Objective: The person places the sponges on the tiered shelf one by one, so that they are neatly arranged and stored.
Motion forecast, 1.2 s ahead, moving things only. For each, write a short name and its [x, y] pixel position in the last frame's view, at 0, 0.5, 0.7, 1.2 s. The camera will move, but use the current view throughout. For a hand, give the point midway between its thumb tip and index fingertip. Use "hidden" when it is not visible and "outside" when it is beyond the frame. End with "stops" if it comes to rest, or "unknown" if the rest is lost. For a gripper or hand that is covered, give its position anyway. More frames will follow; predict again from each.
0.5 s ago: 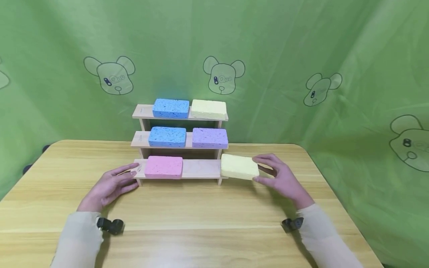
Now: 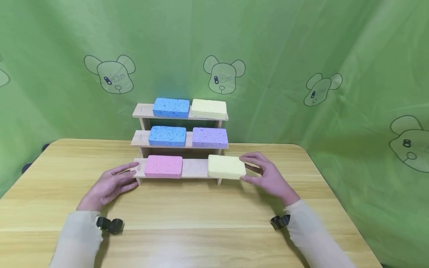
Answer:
pale yellow sponge: [227, 167] [217, 166] [214, 166] [209, 167]
right hand: [251, 168] [241, 167] [238, 167] [233, 166]

